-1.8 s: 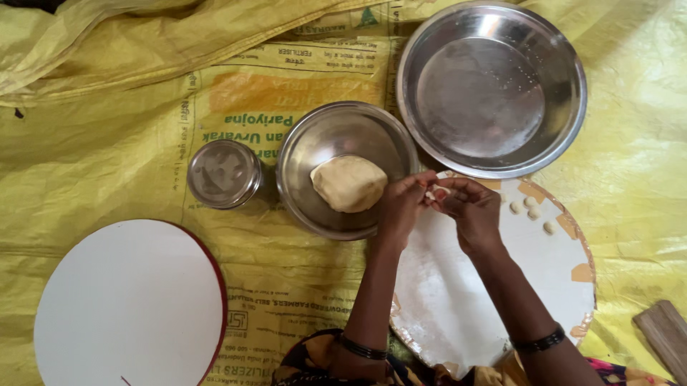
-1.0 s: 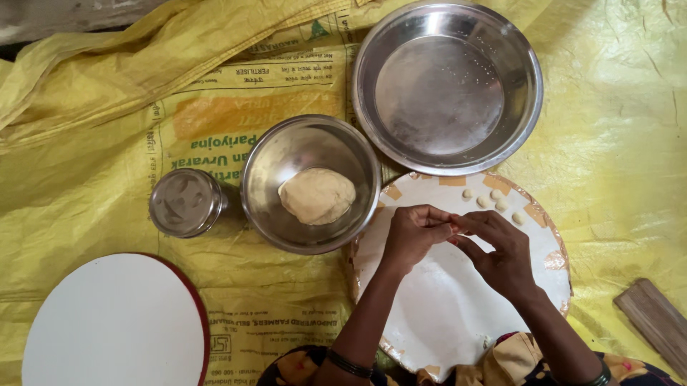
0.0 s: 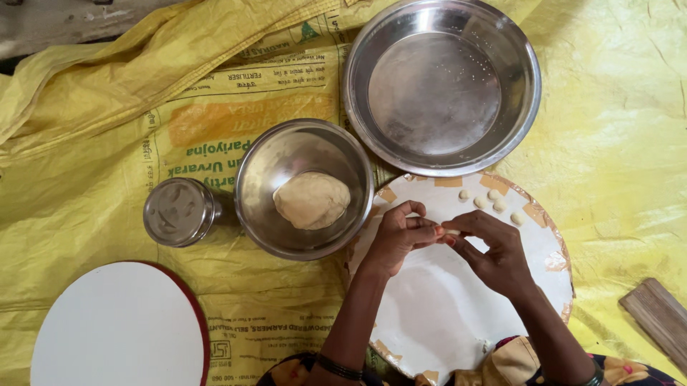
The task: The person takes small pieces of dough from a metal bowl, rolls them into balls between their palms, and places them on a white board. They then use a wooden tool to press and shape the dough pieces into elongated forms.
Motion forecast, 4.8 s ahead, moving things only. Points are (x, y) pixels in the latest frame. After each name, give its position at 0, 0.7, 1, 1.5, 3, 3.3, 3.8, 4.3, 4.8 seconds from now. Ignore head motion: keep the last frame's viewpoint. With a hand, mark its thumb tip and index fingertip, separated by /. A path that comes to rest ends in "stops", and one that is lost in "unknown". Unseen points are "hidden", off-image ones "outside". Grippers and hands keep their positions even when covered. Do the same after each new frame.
small dough piece: (448, 233) (446, 231) (447, 233) (464, 219) (447, 231) (450, 234) (456, 216) (444, 229) (439, 231)
left hand: (437, 229)/(425, 216) (438, 229)/(428, 217) (435, 233)/(419, 223) (430, 223)/(429, 214) (439, 228)/(439, 239) (438, 233)/(439, 237) (397, 209)/(398, 209) (335, 207)/(331, 209) (410, 194)/(422, 192)
right hand: (447, 241)/(444, 223) (444, 237)/(442, 223) (444, 237)/(442, 228) (457, 228)/(454, 220) (442, 237)/(440, 222) (444, 240)/(443, 228) (453, 222)/(451, 211) (448, 230)/(437, 218) (440, 232)/(435, 222)

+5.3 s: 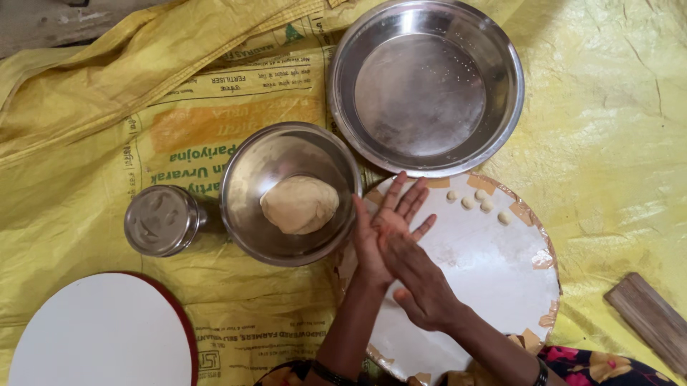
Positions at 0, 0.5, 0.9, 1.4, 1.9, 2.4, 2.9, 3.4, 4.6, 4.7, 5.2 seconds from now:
left hand: (350, 195)/(406, 171) (338, 201)/(393, 169) (348, 198)/(400, 170) (338, 197)/(391, 165) (347, 194)/(405, 168) (344, 196)/(401, 169) (341, 197)/(396, 167) (354, 195)/(408, 167) (359, 202)/(409, 175) (372, 200)/(420, 178) (349, 198)/(404, 173)
right hand: (400, 284)/(389, 237) (394, 286)/(391, 237) (394, 278)/(396, 228) (402, 284)/(388, 240) (404, 278)/(392, 236) (408, 274)/(400, 234) (408, 268)/(398, 230) (442, 247)/(421, 201) (409, 262)/(406, 206) (407, 268)/(404, 210) (430, 259)/(402, 207)

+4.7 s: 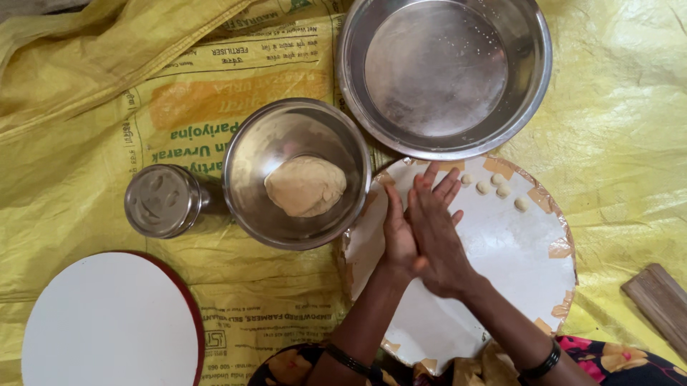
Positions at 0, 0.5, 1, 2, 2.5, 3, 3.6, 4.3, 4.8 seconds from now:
small dough piece: hidden (411, 231) hidden hidden hidden (443, 214) (489, 223) hidden hidden
flat wooden shaping tool: (660, 303) (660, 303) (660, 303) (660, 303) (660, 303) (660, 303) (660, 303) outside outside
left hand: (382, 187)/(434, 162) (357, 184)/(417, 157) (354, 180)/(419, 149) (347, 183)/(410, 149) (346, 179)/(418, 146) (362, 179)/(421, 152) (432, 203)/(477, 191) (597, 275)/(599, 260) outside
right hand: (418, 260)/(416, 197) (444, 252)/(415, 193) (414, 275)/(395, 219) (424, 269)/(405, 224) (454, 242)/(428, 210) (438, 221)/(444, 204) (487, 230)/(487, 219) (619, 293)/(662, 277) (678, 267)/outside

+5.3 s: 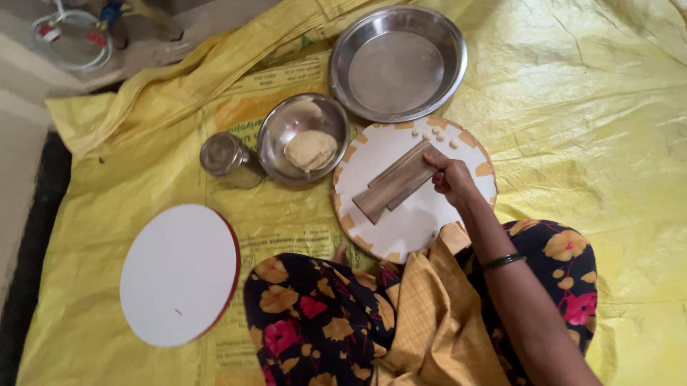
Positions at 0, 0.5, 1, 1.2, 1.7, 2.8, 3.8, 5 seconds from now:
small dough piece: hidden hidden (429, 160) (424, 159) (411, 155) (409, 158) (409, 148) (379, 148)
flat wooden shaping tool: (398, 181) (388, 181) (376, 154) (367, 148) (371, 143) (370, 138) (368, 137) (352, 135)
left hand: (304, 253)/(278, 192) (380, 179)/(347, 152) (367, 159)/(352, 160) (360, 161)/(354, 165) (367, 158)/(359, 163) (363, 157)/(355, 163) stops
right hand: (427, 152)/(437, 164) (424, 149)/(426, 159) (430, 157)/(426, 152) (419, 153)/(416, 148) (413, 153)/(408, 155) (413, 157)/(407, 158) (410, 149)/(407, 151) (378, 146)/(394, 142)

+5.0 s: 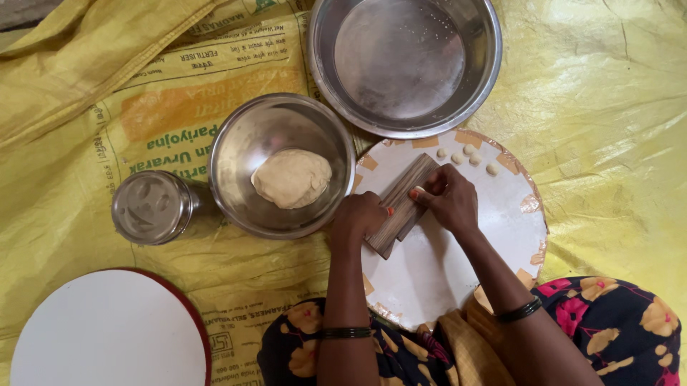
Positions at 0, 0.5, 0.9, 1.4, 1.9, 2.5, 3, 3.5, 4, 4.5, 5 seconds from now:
small dough piece: (412, 196) (417, 192) (422, 190) (425, 186) (428, 183) (431, 182) (431, 180) (446, 172) (502, 179) (497, 185) (492, 191)
left hand: (391, 209)/(379, 215) (388, 210)/(377, 213) (390, 212)/(377, 216) (392, 211)/(377, 218) (391, 212)/(377, 219) (392, 212)/(377, 220) (393, 211)/(378, 219) (393, 213)/(374, 218) (391, 215)/(368, 224) (386, 218)/(365, 218) (262, 150)/(258, 141)
right hand: (412, 194)/(432, 188) (414, 191)/(441, 183) (419, 189)/(446, 181) (428, 183)/(454, 179) (439, 182)/(454, 177) (437, 175)/(447, 179) (441, 176)/(444, 174) (450, 177)/(445, 174) (504, 184)/(503, 179) (467, 188)/(465, 177) (300, 207)/(291, 174)

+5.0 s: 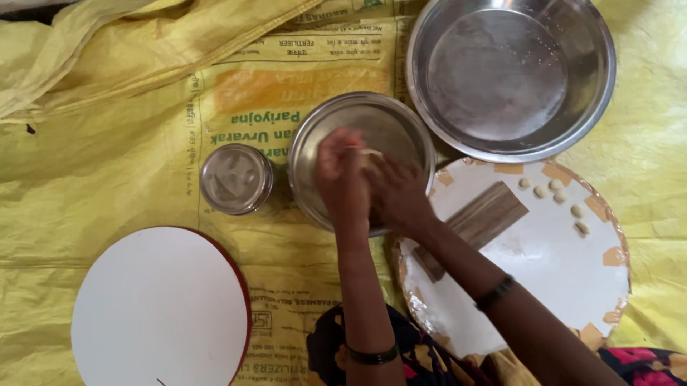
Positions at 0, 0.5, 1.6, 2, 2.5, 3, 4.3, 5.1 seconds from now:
large dough lump: (369, 172) (356, 177) (367, 177) (366, 186) (369, 174) (360, 155) (368, 152) (368, 166)
left hand: (354, 141)/(348, 132) (310, 171)/(302, 169) (307, 165)/(301, 172) (300, 161)/(308, 167) (294, 165)/(299, 169) (289, 159)/(298, 155) (288, 161)/(294, 169) (285, 170)/(296, 176)
right hand: (368, 203)/(365, 169) (350, 203)/(334, 168) (327, 167)/(331, 147) (341, 191)/(350, 174) (343, 206)/(320, 176) (331, 146)/(337, 119) (341, 138)/(345, 129) (350, 205)/(325, 174)

